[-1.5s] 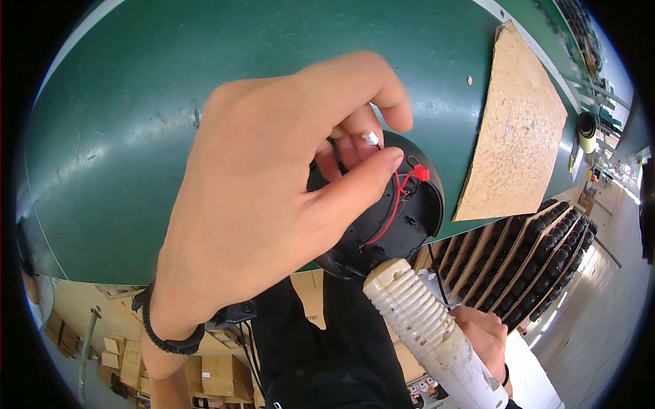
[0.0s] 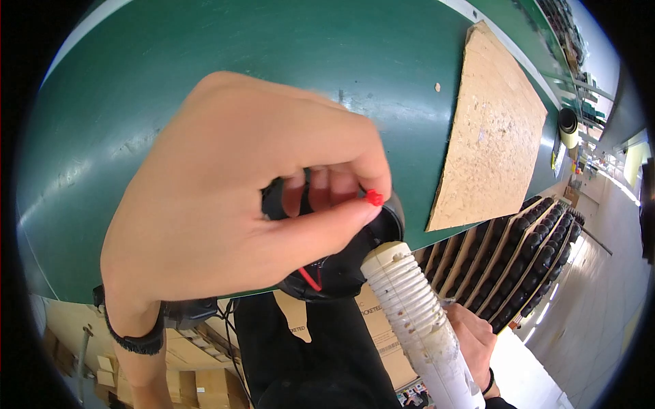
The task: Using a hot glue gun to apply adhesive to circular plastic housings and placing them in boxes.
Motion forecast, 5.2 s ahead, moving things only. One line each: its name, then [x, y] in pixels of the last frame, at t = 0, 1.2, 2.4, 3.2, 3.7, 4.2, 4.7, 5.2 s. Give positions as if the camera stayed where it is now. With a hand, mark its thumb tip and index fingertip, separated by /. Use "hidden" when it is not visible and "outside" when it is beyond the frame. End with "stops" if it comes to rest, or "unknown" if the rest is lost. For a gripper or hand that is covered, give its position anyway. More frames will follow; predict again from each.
white hot glue gun: [445, 370] [531, 337] [493, 128] stops
round black plastic housing with wires: [333, 235] [342, 257] hidden [590, 296] [581, 254] stops
left hand: [340, 204]/[364, 197] [315, 281]/[304, 159] [219, 281]/[169, 221] [580, 272]/[594, 262] [570, 239]/[582, 224] [569, 237]/[579, 224] [549, 252]/[553, 250] [431, 252]/[424, 238]
right hand: [407, 344]/[426, 336] [488, 323]/[496, 313] [416, 291]/[415, 285] [515, 305]/[518, 305] [514, 308]/[517, 305] [515, 306]/[518, 304] stops

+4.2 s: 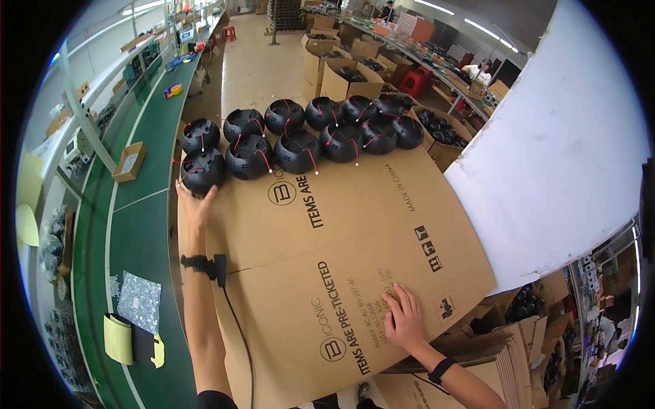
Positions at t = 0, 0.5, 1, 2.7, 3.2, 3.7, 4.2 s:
round black plastic housing with wires: [202, 171] [211, 181] [211, 181] hidden hidden hidden hidden
left hand: [215, 188]/[182, 176] [256, 330]/[247, 307] outside unknown
right hand: [391, 315]/[388, 296] [389, 310]/[388, 291] [391, 275]/[385, 262] outside outside outside outside

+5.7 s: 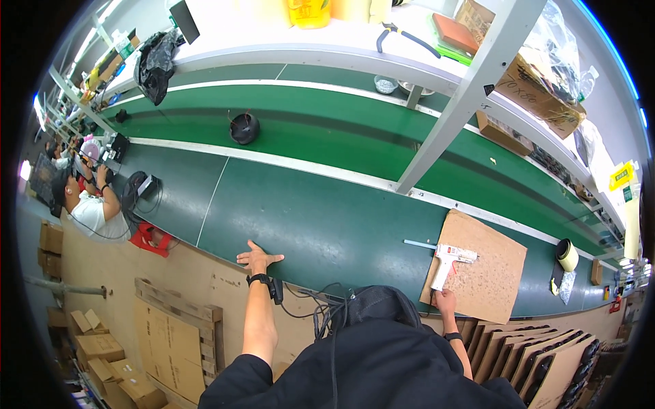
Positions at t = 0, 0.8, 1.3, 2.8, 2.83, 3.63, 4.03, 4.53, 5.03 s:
white hot glue gun: [450, 257] [451, 254] [463, 271] [463, 290] [463, 290] [450, 298] [419, 295] stops
round black plastic housing with wires: [244, 129] [244, 129] [244, 129] [244, 129] [244, 129] [373, 277] stops
left hand: [283, 259]/[244, 242] [275, 260]/[239, 241] [244, 183]/[243, 184] [330, 261]/[327, 249] [329, 269]/[331, 260] [372, 267]/[373, 261] [400, 248]/[400, 248] [401, 248]/[400, 248] [370, 268]/[370, 268]
right hand: [438, 291]/[436, 297] [432, 272]/[451, 265] [453, 286]/[462, 281] [446, 309]/[446, 303] [445, 309]/[444, 304] [434, 312]/[435, 307] [408, 317]/[414, 310] [404, 312]/[411, 307] [405, 312]/[414, 309]

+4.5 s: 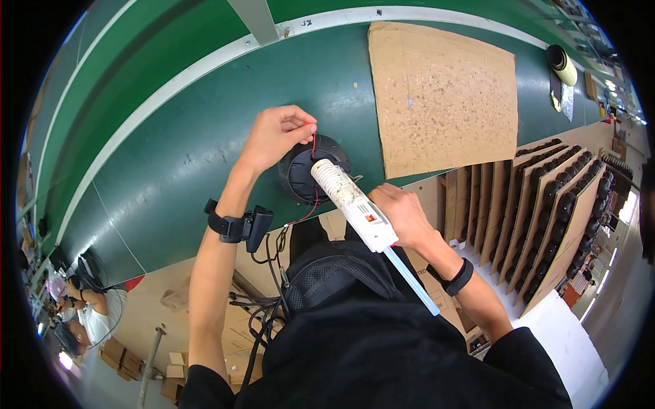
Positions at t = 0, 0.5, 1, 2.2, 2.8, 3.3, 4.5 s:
white hot glue gun: [362, 215] [366, 213] [373, 213] [372, 218] [384, 215] [428, 195] [436, 118]
round black plastic housing with wires: [313, 169] [315, 168] [313, 169] [293, 170] [299, 169] [284, 185] hidden
left hand: [314, 127]/[313, 127] [285, 185]/[286, 184] [276, 174]/[277, 166] [296, 157]/[292, 173] [278, 204]/[283, 195] [309, 202]/[292, 134] [305, 234]/[283, 189]
right hand: [369, 220]/[376, 207] [370, 219]/[381, 207] [374, 224]/[385, 209] [386, 230]/[394, 211] [396, 229]/[396, 207] [426, 211]/[423, 201] [436, 252]/[437, 245]

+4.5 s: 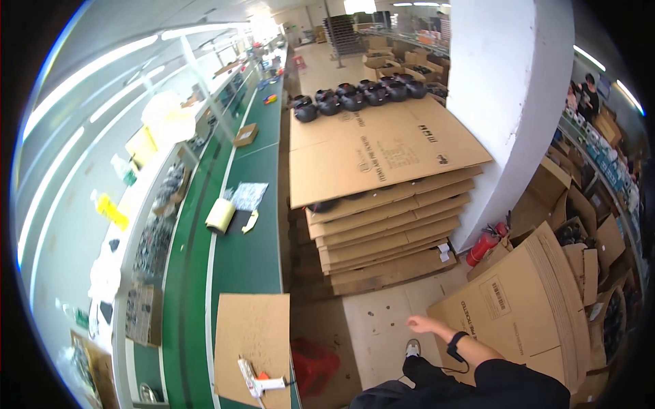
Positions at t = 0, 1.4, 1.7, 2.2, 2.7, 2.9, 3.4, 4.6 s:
left hand: outside [351, 174]/[351, 171] [346, 175]/[346, 171] [346, 174]/[344, 172] [350, 168]/[345, 164] [373, 189]/[365, 182] [368, 400]/[369, 401] outside
right hand: [408, 328]/[404, 324] [420, 114]/[433, 102] [421, 111]/[435, 104] [426, 115]/[433, 110] [420, 183]/[413, 166] [418, 190]/[409, 173] [375, 233]/[364, 228] [283, 364]/[276, 366]

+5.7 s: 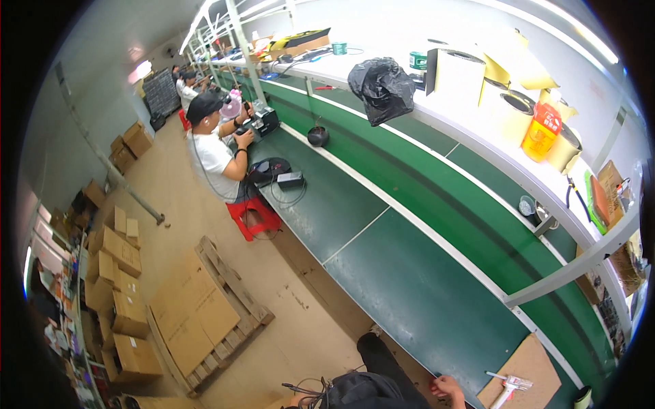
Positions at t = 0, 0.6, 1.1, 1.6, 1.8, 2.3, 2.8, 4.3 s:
white hot glue gun: [513, 385] [513, 385] [513, 385] [513, 385] [513, 385] [514, 387] [517, 393] [460, 358]
round black plastic housing with wires: [318, 136] [318, 136] [331, 135] [340, 150] [383, 180] [459, 306] [445, 332] [458, 334]
left hand: [303, 383]/[303, 381] [308, 213]/[307, 215] [339, 152]/[341, 144] [341, 158]/[339, 154] [369, 192]/[368, 185] [432, 314]/[438, 309] [431, 327]/[446, 314] [455, 332]/[456, 331]
right hand: [436, 379]/[433, 384] [422, 333]/[417, 334] [400, 360]/[397, 364] [393, 361]/[389, 361] [405, 385]/[406, 383] [489, 403]/[507, 400] [497, 397]/[500, 398] [433, 384]/[443, 382]

